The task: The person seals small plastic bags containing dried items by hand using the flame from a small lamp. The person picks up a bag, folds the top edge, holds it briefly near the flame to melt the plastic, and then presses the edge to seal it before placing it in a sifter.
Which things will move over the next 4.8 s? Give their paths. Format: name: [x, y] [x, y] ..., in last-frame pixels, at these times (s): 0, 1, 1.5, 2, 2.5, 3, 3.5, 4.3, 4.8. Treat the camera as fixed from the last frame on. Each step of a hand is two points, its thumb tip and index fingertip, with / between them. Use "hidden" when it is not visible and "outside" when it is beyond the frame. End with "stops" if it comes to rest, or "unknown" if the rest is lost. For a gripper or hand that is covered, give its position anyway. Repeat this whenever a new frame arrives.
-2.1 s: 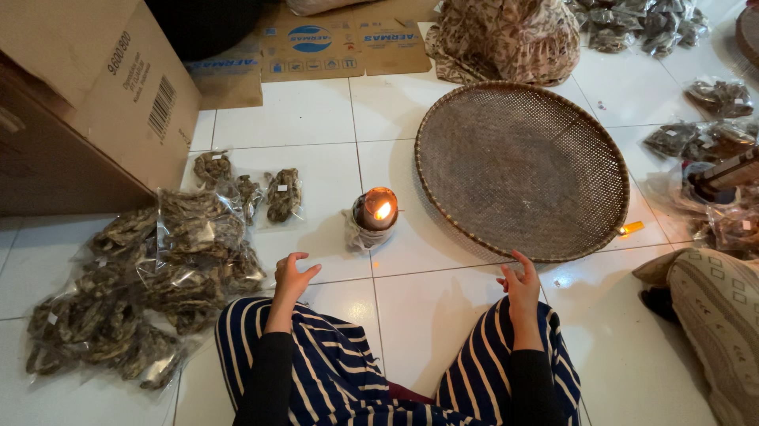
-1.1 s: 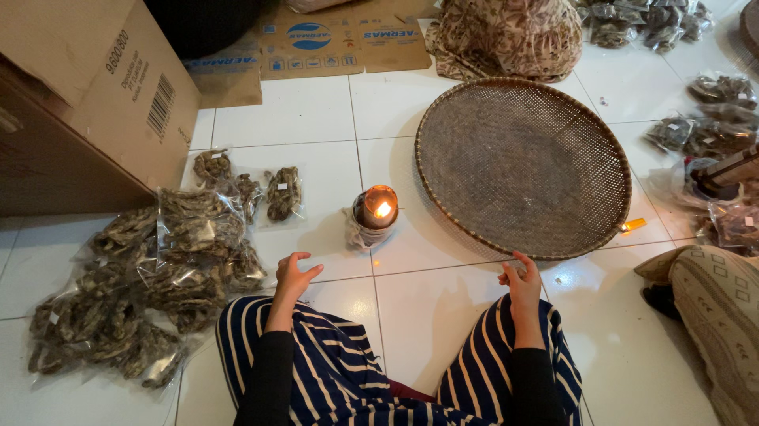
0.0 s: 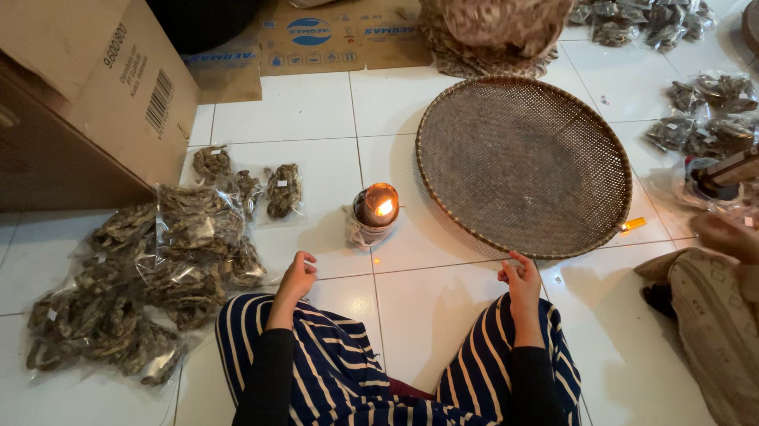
left hand: [317, 274]/[314, 263] [329, 274]/[321, 283] [330, 271]/[325, 293] [325, 293]/[327, 290] [331, 283]/[324, 283] stops

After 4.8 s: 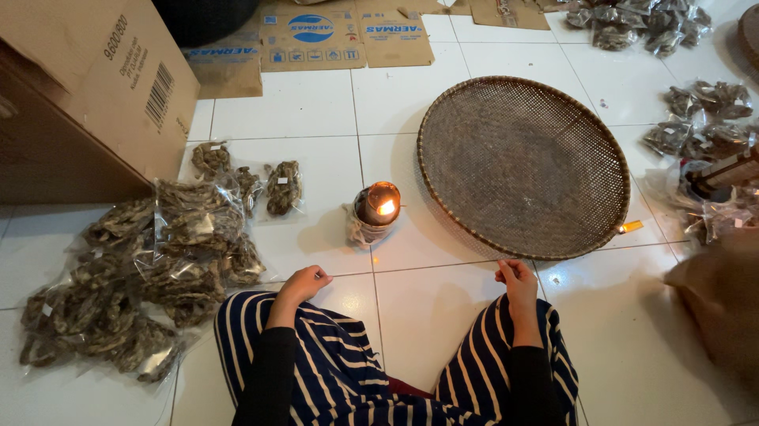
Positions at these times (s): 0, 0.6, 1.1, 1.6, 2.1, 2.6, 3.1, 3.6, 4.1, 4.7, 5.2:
left hand: [331, 278]/[323, 278] [332, 277]/[323, 279] [332, 277]/[323, 278] [332, 279]/[323, 280] [332, 279]/[323, 280] [332, 283]/[325, 295] [335, 283]/[327, 300] [334, 284]/[326, 301] [334, 284]/[326, 300] [333, 282]/[325, 288] [332, 282]/[325, 284]

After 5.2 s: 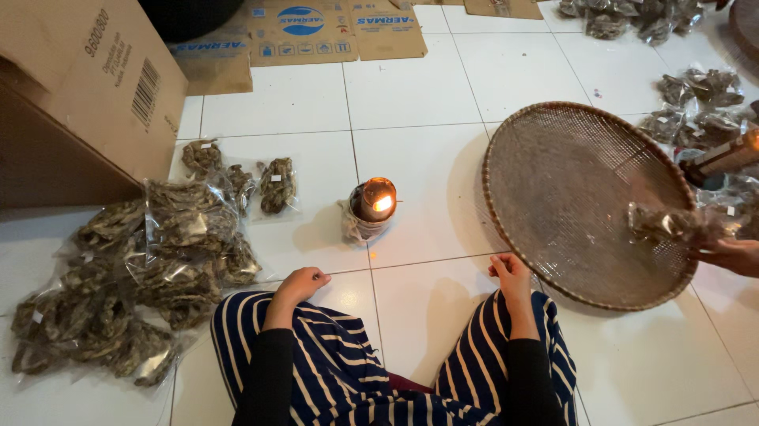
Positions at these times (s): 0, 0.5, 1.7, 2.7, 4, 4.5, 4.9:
round woven bamboo sifter: [589, 206] [589, 206] [583, 205] [521, 183] [515, 185] stops
small plastic bag of dried items: [666, 224] [666, 224] [666, 224] [666, 224] [527, 253] [416, 299] [375, 282]
left hand: [329, 278]/[322, 279] [328, 279]/[320, 282] [329, 279]/[322, 279] [326, 280]/[319, 280] [349, 268]/[349, 265] [422, 328]/[412, 265] [389, 305]/[381, 267]
right hand: [494, 255]/[492, 256] [540, 263]/[546, 257] [530, 285]/[533, 272] [430, 227]/[433, 211] [549, 233]/[552, 233] [438, 261]/[432, 260] [405, 278]/[396, 250]

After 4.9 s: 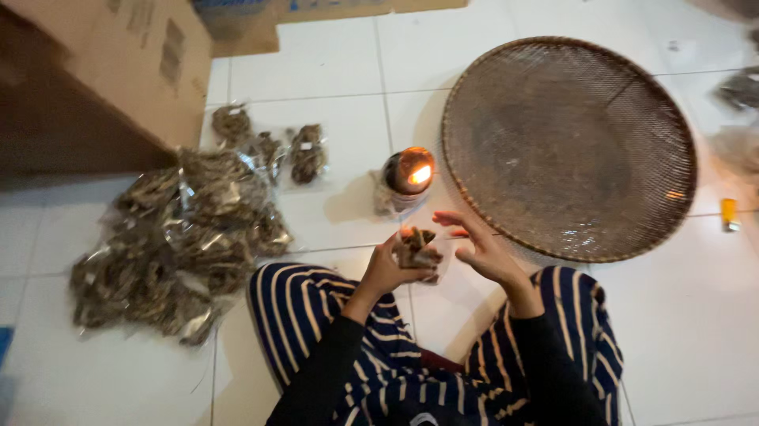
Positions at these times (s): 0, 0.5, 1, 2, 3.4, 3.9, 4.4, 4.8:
small plastic bag of dried items: [419, 252] [414, 242] [430, 307] [426, 241] [431, 259] [434, 264] [442, 254] [433, 252]
left hand: [432, 274]/[423, 235] [424, 256]/[413, 225] [425, 298]/[442, 280] [439, 251]/[431, 228] [442, 270]/[442, 239] [445, 276]/[449, 248] [446, 269]/[447, 247] [438, 263]/[435, 236]
right hand: [450, 248]/[441, 218] [425, 251]/[424, 227] [448, 281]/[409, 266] [444, 237]/[450, 230] [450, 250]/[445, 237] [453, 269]/[447, 261] [465, 237]/[459, 228] [475, 242]/[470, 231]

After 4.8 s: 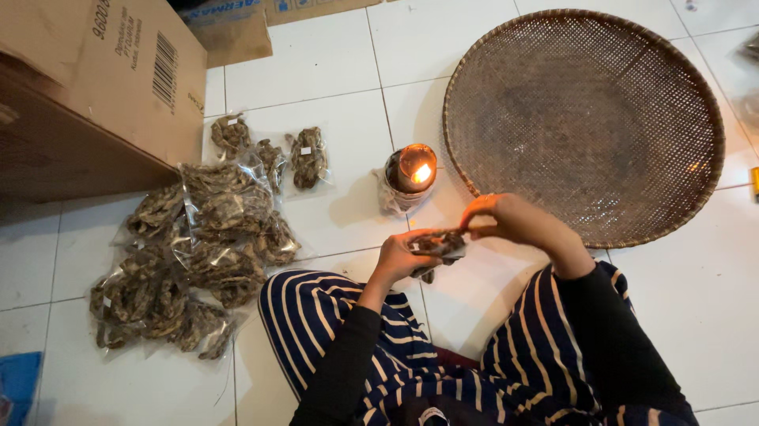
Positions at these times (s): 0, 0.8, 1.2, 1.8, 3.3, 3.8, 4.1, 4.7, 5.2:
round woven bamboo sifter: [584, 129] [584, 129] [584, 129] [584, 129] [577, 118] [627, 119] [670, 140] [676, 152] [676, 152]
small plastic bag of dried items: [434, 251] [436, 245] [438, 256] [430, 240] [418, 239] [417, 241] [415, 240] [418, 231] [416, 232]
left hand: [440, 262]/[435, 234] [439, 257]/[440, 227] [431, 243]/[431, 215] [433, 233]/[429, 221] [424, 222]/[423, 218] [421, 221]/[420, 217] [422, 219]/[421, 215] [420, 207]/[424, 205] [415, 206]/[414, 205]
right hand: [475, 239]/[470, 229] [466, 226]/[469, 226] [453, 228]/[456, 225] [441, 225]/[450, 231] [496, 212]/[503, 203] [577, 226]/[586, 218] [609, 249]/[620, 243] [441, 203]/[434, 203] [447, 194]/[433, 201]

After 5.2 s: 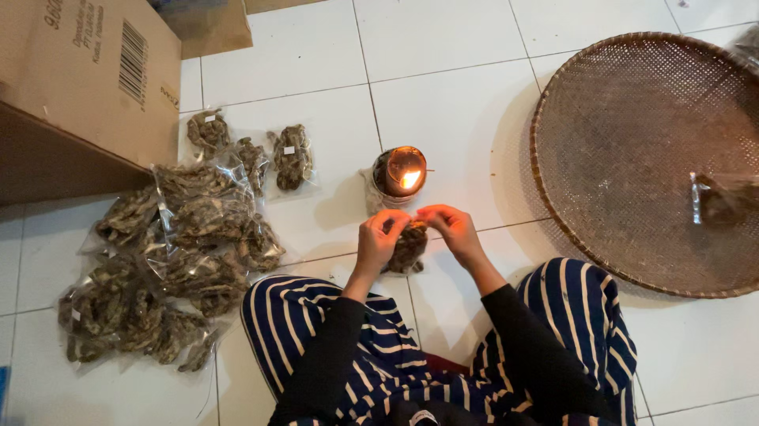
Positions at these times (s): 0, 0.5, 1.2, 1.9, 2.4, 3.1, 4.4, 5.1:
small plastic bag of dried items: [407, 246] [408, 246] [413, 243] [412, 246] [417, 250] [421, 256] [416, 236] [413, 231]
left hand: [407, 219]/[405, 218] [408, 219]/[405, 218] [391, 220]/[401, 210] [404, 217]/[399, 205] [413, 218]/[410, 213] [418, 222]/[418, 217] [406, 199]/[402, 199] [403, 196]/[401, 197]
right hand: [439, 206]/[425, 212] [430, 218]/[430, 215] [442, 213]/[439, 206] [441, 221]/[436, 215] [444, 221]/[439, 214] [424, 230]/[423, 215] [422, 199]/[416, 200] [422, 195]/[417, 194]

